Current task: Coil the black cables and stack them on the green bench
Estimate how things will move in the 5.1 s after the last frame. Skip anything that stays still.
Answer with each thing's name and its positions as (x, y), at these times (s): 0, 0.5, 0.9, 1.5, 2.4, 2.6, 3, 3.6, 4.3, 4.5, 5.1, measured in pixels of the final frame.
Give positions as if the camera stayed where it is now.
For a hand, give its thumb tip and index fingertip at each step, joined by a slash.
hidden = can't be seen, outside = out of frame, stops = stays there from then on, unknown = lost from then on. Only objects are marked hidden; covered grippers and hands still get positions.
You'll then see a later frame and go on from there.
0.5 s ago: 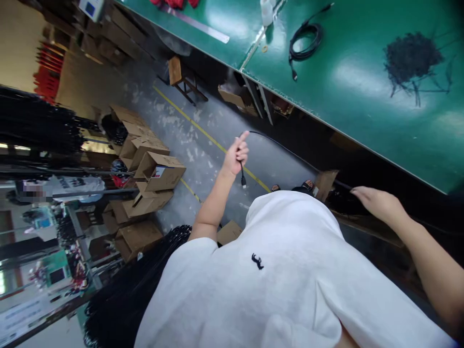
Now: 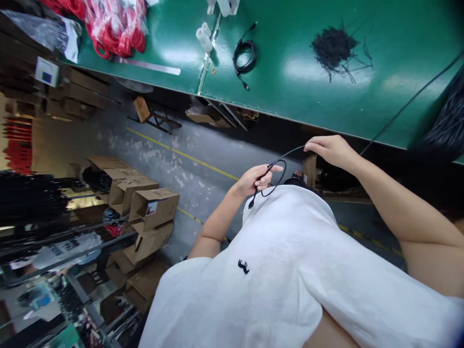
black cable: (281, 162) (256, 164) (305, 152) (317, 155) (263, 127) (296, 144) (312, 167) (290, 168) (294, 154) (299, 166) (272, 144)
left hand: (271, 166)/(280, 171) (240, 149)/(252, 147) (314, 148)/(312, 160) (309, 140)/(321, 145) (236, 113)/(255, 117) (305, 137)/(302, 148) (299, 151)/(305, 163) (276, 139)/(295, 136) (304, 159)/(302, 168) (298, 160)/(298, 175) (287, 138)/(287, 144)
right hand: (306, 145)/(304, 151) (318, 173)/(320, 178) (323, 145)/(322, 149) (333, 135)/(324, 142) (380, 167)/(367, 174) (343, 165)/(327, 172) (346, 137)/(331, 145) (408, 125)/(405, 129) (346, 141)/(328, 152) (342, 127)/(328, 139) (329, 188)/(323, 193)

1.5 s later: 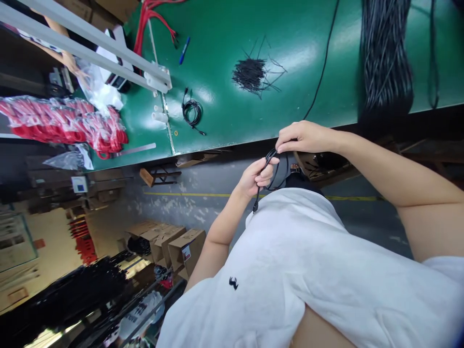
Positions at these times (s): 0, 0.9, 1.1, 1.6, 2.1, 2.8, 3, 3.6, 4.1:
black cable: (276, 169) (215, 175) (248, 174) (273, 184) (264, 184) (251, 182) (263, 187) (234, 178) (245, 179)
left hand: (265, 157)/(274, 160) (192, 175)/(205, 173) (253, 164)/(258, 171) (258, 174)/(264, 185) (232, 176)/(247, 165) (261, 182)/(268, 185) (258, 185)/(265, 196) (243, 168)/(249, 169) (213, 178)/(227, 178)
right hand: (275, 152)/(276, 155) (329, 160)/(329, 164) (286, 181)/(287, 184) (283, 151)/(281, 156) (348, 98)/(351, 99) (277, 162)/(277, 168) (277, 144)/(279, 150) (294, 197)/(299, 198) (320, 132)/(321, 139)

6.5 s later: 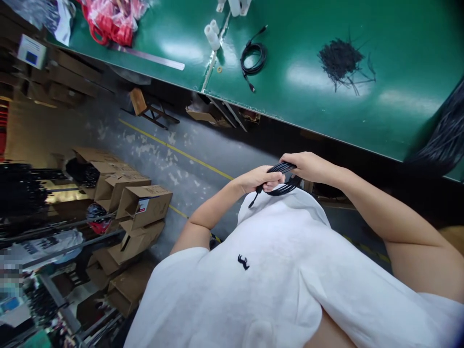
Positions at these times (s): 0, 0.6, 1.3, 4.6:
black cable: (280, 179) (263, 176) (281, 134) (265, 101)
left hand: (288, 172)/(281, 181) (267, 164)/(272, 182) (281, 136)/(275, 155) (267, 96)/(264, 94)
right hand: (284, 168)/(283, 170) (271, 173)/(266, 174) (305, 107)/(298, 114) (264, 96)/(271, 97)

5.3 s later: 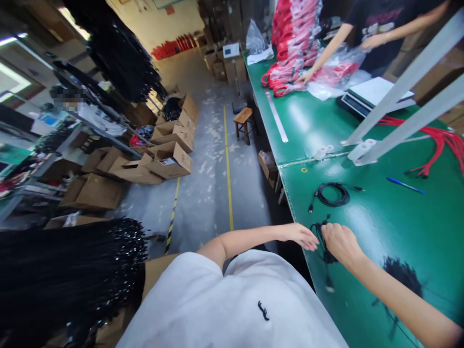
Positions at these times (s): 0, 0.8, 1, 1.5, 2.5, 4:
black cable: (324, 244) (337, 247) (337, 270) (380, 273) (329, 254) (342, 195)
left hand: (314, 242)/(316, 240) (329, 250)/(325, 249) (332, 265)/(328, 270) (348, 265)/(342, 269) (308, 239)/(310, 244) (340, 203)/(344, 210)

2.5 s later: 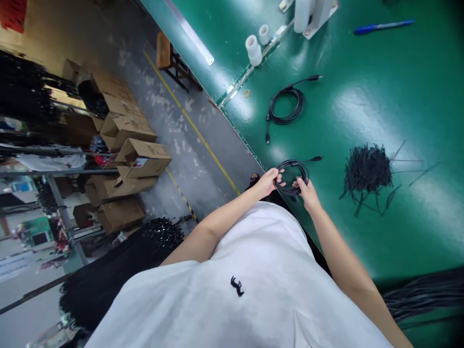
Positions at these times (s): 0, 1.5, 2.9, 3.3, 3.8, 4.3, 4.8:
black cable: (291, 177) (292, 99) hidden (269, 102) stops
smartphone: hidden hidden (252, 98) (210, 128) (172, 119) (170, 115) (173, 114)
left hand: (280, 169)/(283, 172) (306, 110)/(314, 115) (215, 176)/(218, 177) (198, 137)/(209, 134) (166, 116)/(185, 112) (161, 111)/(182, 108) (166, 112)/(186, 109)
right hand: (298, 176)/(297, 179) (266, 172)/(268, 175) (246, 110)/(257, 103) (203, 136)/(216, 127) (160, 130)/(176, 104) (161, 114)/(171, 102) (160, 121)/(170, 97)

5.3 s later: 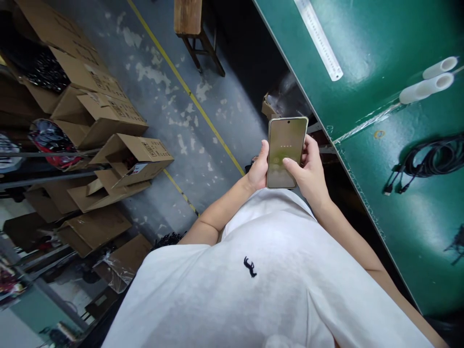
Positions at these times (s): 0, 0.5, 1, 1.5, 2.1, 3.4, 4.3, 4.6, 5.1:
smartphone: (286, 152) (286, 154) (287, 155) (279, 151) (279, 146) (286, 106) (301, 98) (301, 98) hidden
left hand: (263, 138)/(295, 139) (263, 141)/(296, 143) (265, 141)/(298, 144) (260, 140)/(293, 141) (265, 141)/(288, 141) (245, 204)/(246, 204) (243, 202)/(244, 202) (246, 198)/(248, 197) (278, 197)/(278, 196)
right hand: (283, 160)/(296, 132) (294, 156)/(295, 135) (296, 158)/(296, 137) (280, 171)/(295, 146) (263, 171)/(288, 150) (274, 127)/(299, 109) unknown

